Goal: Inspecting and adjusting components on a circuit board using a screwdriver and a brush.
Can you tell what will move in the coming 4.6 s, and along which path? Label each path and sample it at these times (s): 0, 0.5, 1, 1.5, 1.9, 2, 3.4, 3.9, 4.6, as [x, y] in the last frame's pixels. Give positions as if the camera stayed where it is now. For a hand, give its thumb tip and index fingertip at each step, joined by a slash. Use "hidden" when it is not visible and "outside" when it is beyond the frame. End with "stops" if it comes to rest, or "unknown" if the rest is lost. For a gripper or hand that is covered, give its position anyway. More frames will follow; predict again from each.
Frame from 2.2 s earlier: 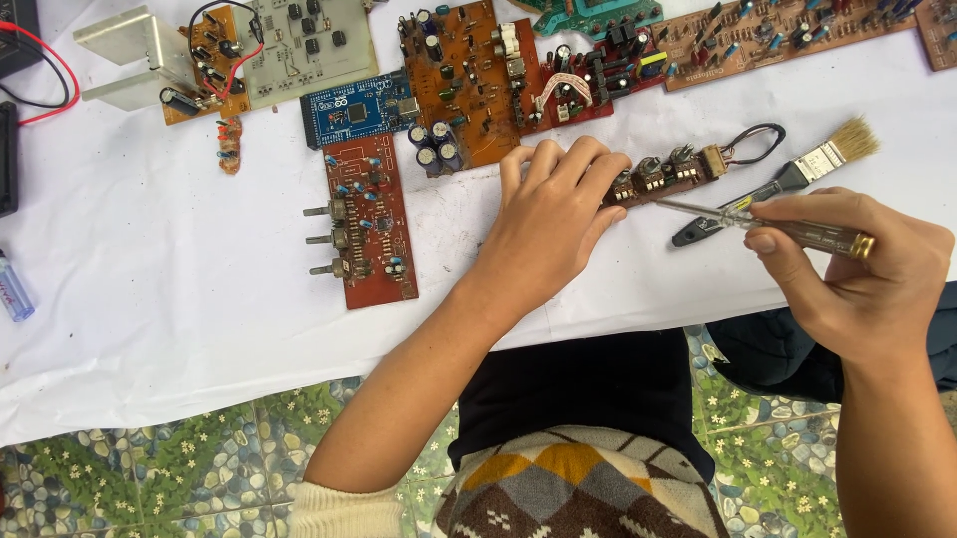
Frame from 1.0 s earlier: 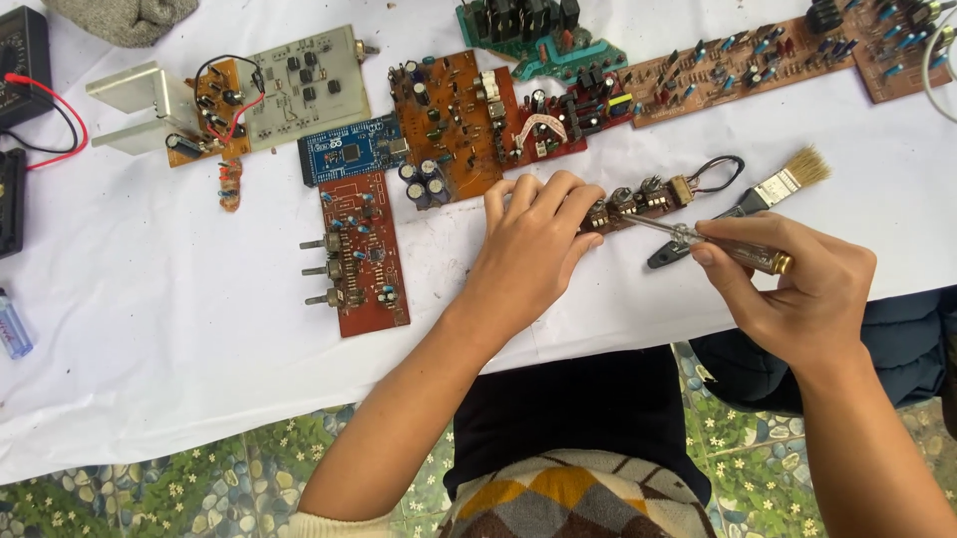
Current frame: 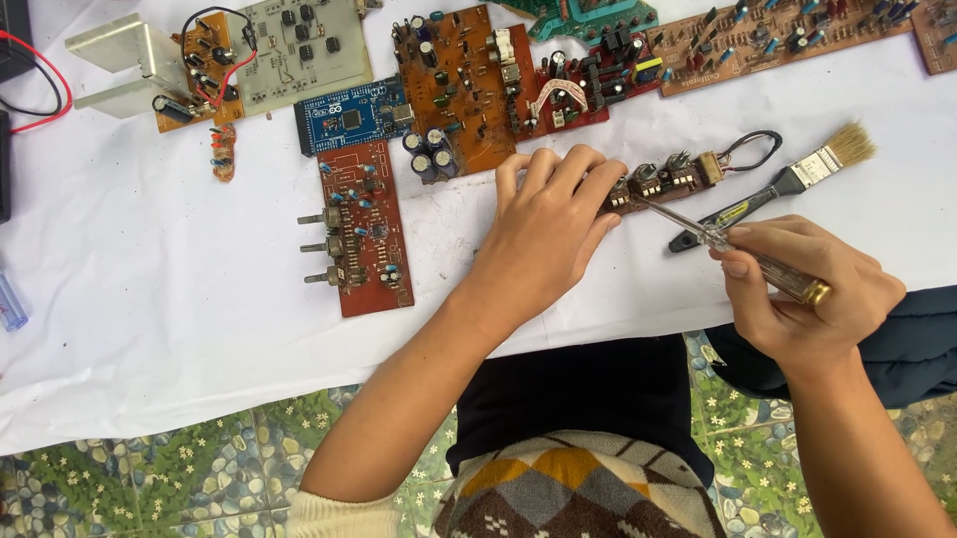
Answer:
clear-handled tester screwdriver with brass cap: [733, 248] [732, 244] [719, 238] [731, 237] [741, 227] [759, 235] [691, 277] [680, 281] [696, 270]
right hand: [733, 253]/[745, 238] [730, 243]/[741, 235] [708, 232]/[723, 226] [723, 224]/[732, 227] [742, 213]/[747, 214] [765, 223]/[771, 216] [688, 268]/[696, 275] [673, 275]/[683, 277] [690, 266]/[700, 276]

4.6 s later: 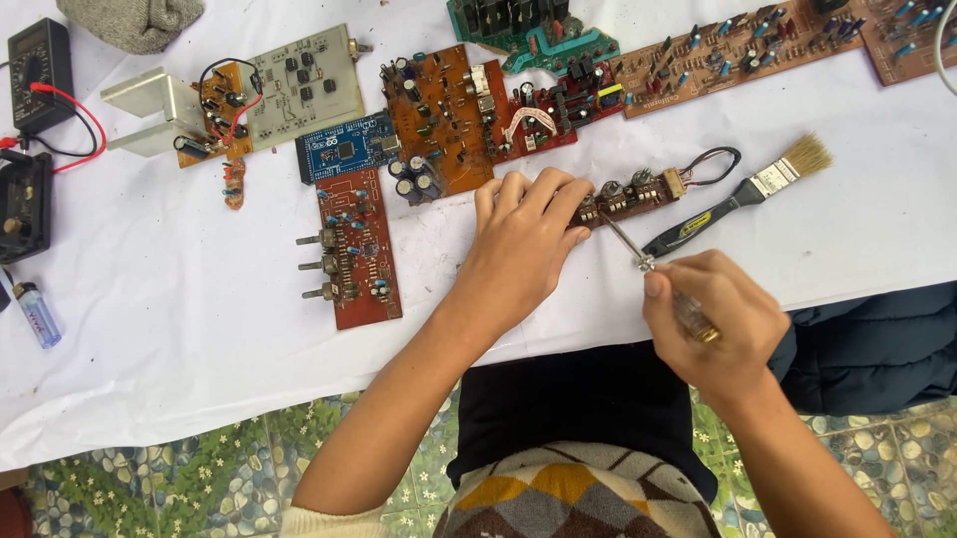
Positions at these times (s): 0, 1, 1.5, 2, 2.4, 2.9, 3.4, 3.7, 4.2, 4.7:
clear-handled tester screwdriver with brass cap: [658, 276] [649, 173] [640, 190] [649, 159] [645, 158] [648, 155] [665, 153] [674, 154] [682, 155] [674, 161]
right hand: [652, 274]/[662, 283] [677, 109]/[688, 187] [652, 147]/[682, 201] [670, 77]/[683, 157] [676, 77]/[688, 156] [679, 64]/[683, 150] [707, 52]/[706, 139] [721, 56]/[712, 142] [737, 54]/[729, 140] [726, 51]/[716, 142]

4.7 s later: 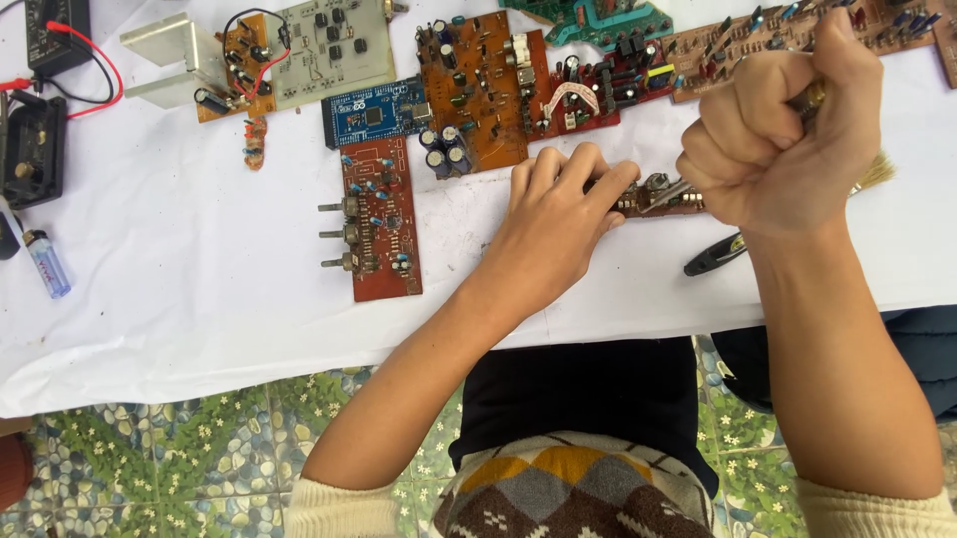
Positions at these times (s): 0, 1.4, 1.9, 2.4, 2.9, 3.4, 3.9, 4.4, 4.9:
clear-handled tester screwdriver with brass cap: [745, 146] [729, 153] [735, 163] [742, 157] [725, 158] [718, 160] [723, 158] [720, 153] [711, 157]
right hand: [833, 23]/[791, 130] [801, 55]/[764, 151] [817, 72]/[771, 164] [832, 58]/[788, 158] [802, 56]/[771, 158] [795, 56]/[765, 159] [802, 55]/[765, 158] [810, 50]/[765, 157] [774, 49]/[759, 156]

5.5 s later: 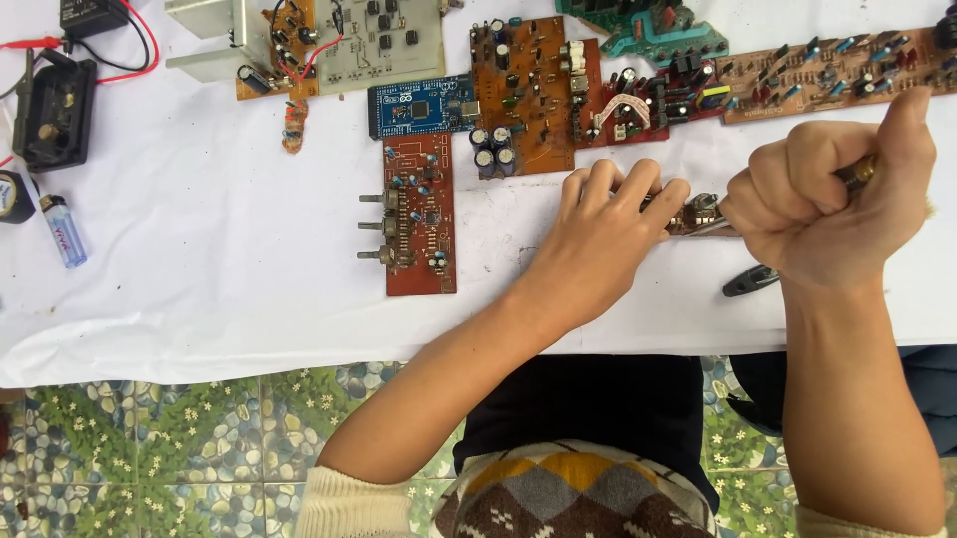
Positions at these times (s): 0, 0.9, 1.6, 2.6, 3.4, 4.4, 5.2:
clear-handled tester screwdriver with brass cap: [792, 197] [757, 190] [767, 186] [762, 193] [760, 194] [758, 193] [740, 219]
right hand: [910, 102]/[836, 197] [827, 142]/[751, 176] [886, 151]/[787, 190] [875, 177]/[774, 201] [880, 170]/[768, 200] [877, 166]/[768, 203] [826, 226]/[735, 228]

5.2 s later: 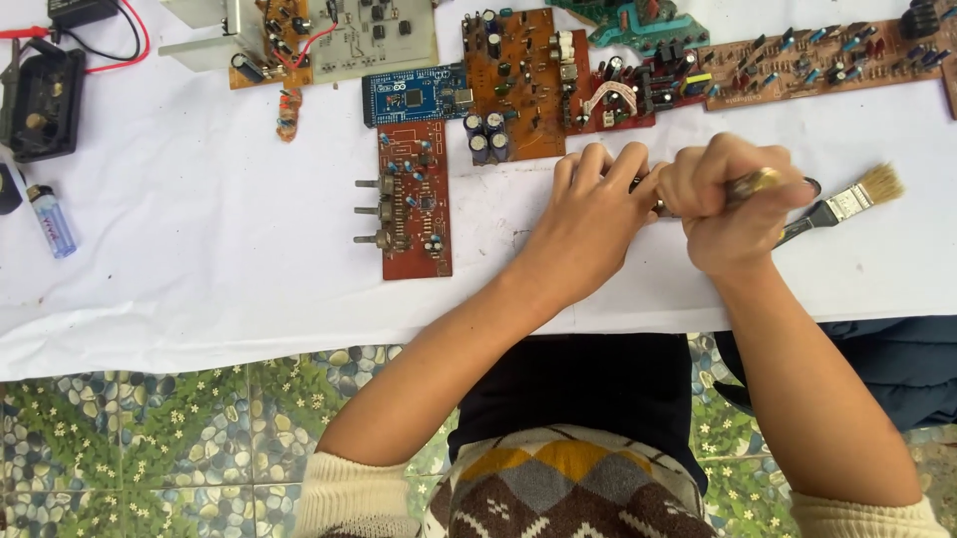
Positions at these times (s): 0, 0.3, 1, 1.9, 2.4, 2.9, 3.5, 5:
clear-handled tester screwdriver with brass cap: [724, 194] [715, 215] [709, 218] [763, 178] [759, 180] [760, 187] [771, 175] [756, 187]
right hand: [802, 193]/[719, 206] [809, 229]/[705, 235] [793, 249]/[699, 239] [883, 173]/[773, 192] [876, 182]/[766, 192] [865, 185]/[779, 196] [884, 173]/[784, 184] [866, 195]/[764, 200]

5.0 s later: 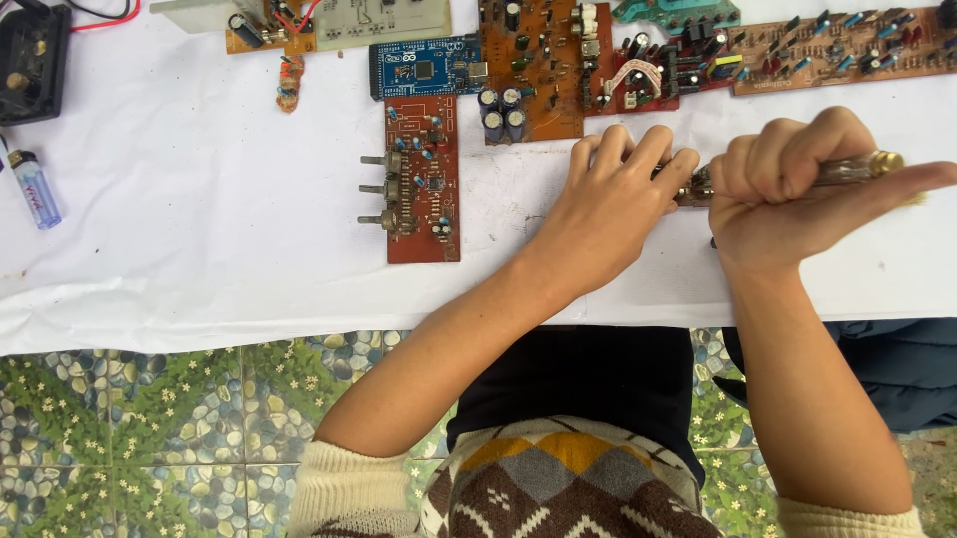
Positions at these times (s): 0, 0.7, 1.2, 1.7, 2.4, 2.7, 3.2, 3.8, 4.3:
clear-handled tester screwdriver with brass cap: [796, 178] [775, 192] [742, 204] [751, 194] [752, 197] [761, 187] [768, 186] [777, 173] [776, 186]
left hand: [655, 187]/[676, 168] [642, 181]/[677, 175] [655, 172]/[670, 175] [644, 169]/[667, 175] [645, 174]/[669, 177] [646, 175]/[667, 184] [645, 169]/[664, 184] [646, 175]/[664, 186] [654, 187]/[685, 156]
right hand: [927, 190]/[799, 192] [887, 214]/[766, 202] [829, 227]/[739, 209] [842, 212]/[754, 197] [826, 218]/[752, 199] [844, 192]/[769, 190] [841, 189]/[785, 197] [800, 164]/[801, 194] [858, 195]/[792, 194]

